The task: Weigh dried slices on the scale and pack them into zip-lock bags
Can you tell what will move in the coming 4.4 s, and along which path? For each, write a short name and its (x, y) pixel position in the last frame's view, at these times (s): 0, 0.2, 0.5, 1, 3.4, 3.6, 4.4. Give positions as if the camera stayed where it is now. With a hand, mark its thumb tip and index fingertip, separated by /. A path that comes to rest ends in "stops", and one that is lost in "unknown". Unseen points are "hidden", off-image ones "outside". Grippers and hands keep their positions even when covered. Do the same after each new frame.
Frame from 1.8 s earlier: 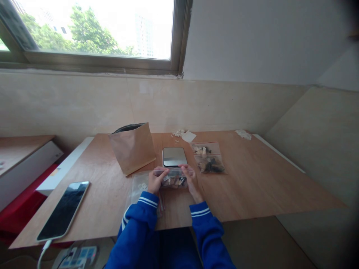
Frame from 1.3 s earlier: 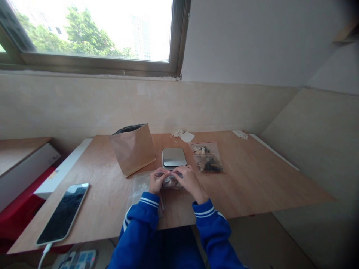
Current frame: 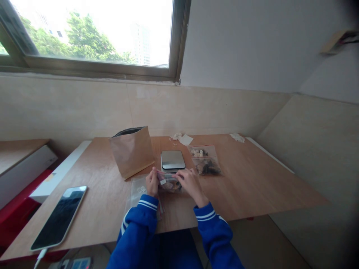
zip-lock bag of dried slices: (169, 182) (171, 183) (186, 181) (209, 173) (209, 169) stops
brown paper pouch with red label: (133, 152) (133, 152) (133, 152) (133, 152) (150, 169) (150, 168) (149, 161)
left hand: (157, 168)/(163, 176) (156, 167)/(163, 177) (153, 167)/(163, 176) (166, 173)/(168, 183) (148, 183)/(147, 181) (145, 177)/(144, 174) (137, 161)/(137, 161)
right hand: (174, 174)/(174, 179) (178, 175)/(176, 180) (194, 173)/(194, 177) (202, 173)/(207, 164) (144, 177)/(140, 173) (154, 181)/(146, 173) (178, 155)/(174, 152)

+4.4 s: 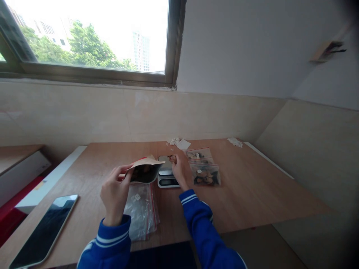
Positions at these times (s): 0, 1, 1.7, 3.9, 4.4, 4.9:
left hand: (131, 169)/(131, 168) (131, 172)/(130, 170) (131, 173)/(130, 171) (141, 188)/(141, 186) (140, 183)/(140, 182) (130, 180)/(129, 177)

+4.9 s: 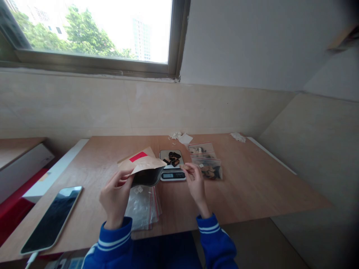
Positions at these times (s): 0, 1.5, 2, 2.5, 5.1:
brown paper pouch with red label: (142, 164) (136, 168) stops
left hand: (133, 173)/(132, 170) (137, 181)/(135, 180) (139, 182)/(136, 180) (137, 183)/(134, 181) (140, 184)/(138, 181)
right hand: (185, 171)/(185, 166) (127, 175)/(128, 170) (134, 177)/(131, 171) (138, 180)/(132, 173) (127, 174)/(127, 169)

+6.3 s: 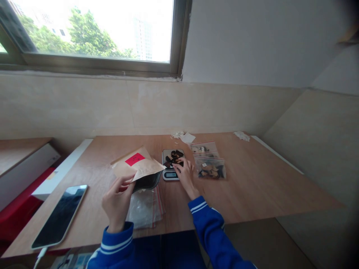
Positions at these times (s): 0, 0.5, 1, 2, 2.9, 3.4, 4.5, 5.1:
brown paper pouch with red label: (137, 165) (141, 164) (142, 164) (134, 149) (130, 146) stops
clear zip-lock bag: (144, 205) (144, 205) (144, 205) (144, 205) (150, 192) (159, 174) (158, 166) (161, 170)
left hand: (136, 179)/(133, 176) (138, 174)/(136, 171) (140, 173)/(137, 171) (123, 130)/(119, 132) (155, 175)/(154, 184) (162, 172)/(161, 183) (147, 161)/(146, 174) (150, 163)/(149, 176)
right hand: (175, 166)/(173, 165) (196, 180)/(192, 178) (195, 180)/(191, 180) (193, 179)/(189, 180) (159, 184)/(159, 178) (163, 171)/(167, 164) (180, 164)/(178, 160) (188, 149)/(185, 149)

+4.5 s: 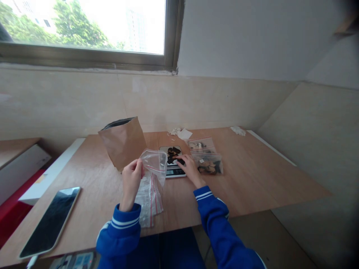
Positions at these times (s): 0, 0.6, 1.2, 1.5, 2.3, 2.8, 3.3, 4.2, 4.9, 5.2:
clear zip-lock bag: (154, 166) (157, 169) (153, 175) (151, 173) (152, 173) (150, 174) (151, 173) stops
left hand: (142, 160)/(142, 173) (146, 162)/(145, 176) (143, 164)/(143, 179) (139, 166)/(141, 180) (142, 166)/(144, 180) stops
right hand: (177, 161)/(175, 158) (185, 146)/(182, 146) (172, 154)/(168, 154) (164, 167)/(161, 162) (165, 156)/(162, 153) (168, 154)/(166, 152) (169, 158)/(177, 152) (168, 156)/(169, 155) (174, 155)/(169, 149) (175, 155)/(172, 152)

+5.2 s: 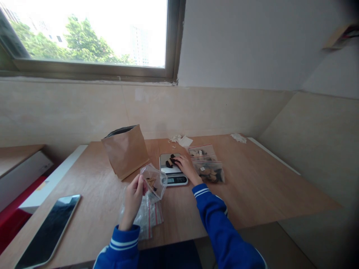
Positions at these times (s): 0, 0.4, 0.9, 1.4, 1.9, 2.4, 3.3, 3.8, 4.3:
clear zip-lock bag: (154, 182) (153, 182) (152, 183) (153, 181) (152, 182) (146, 183) (155, 179) (167, 183) (167, 183)
bunch of dark dried slices: (173, 161) (171, 157) (151, 183) (151, 184) (151, 184) (146, 184) (158, 186) (171, 188) (172, 187)
left hand: (144, 176)/(145, 189) (143, 176)/(144, 189) (141, 176)/(143, 189) (142, 176)/(143, 189) (141, 176)/(142, 189) (135, 176)/(138, 188) (144, 178)/(145, 187) (152, 178)/(155, 178) (148, 175)/(150, 179)
right hand: (176, 162)/(172, 159) (174, 158)/(171, 157) (152, 178)/(150, 175) (167, 163)/(167, 158) (171, 158)/(167, 157) (140, 168)/(137, 165) (161, 177)/(157, 174) (179, 172)/(174, 175) (184, 173)/(179, 174)

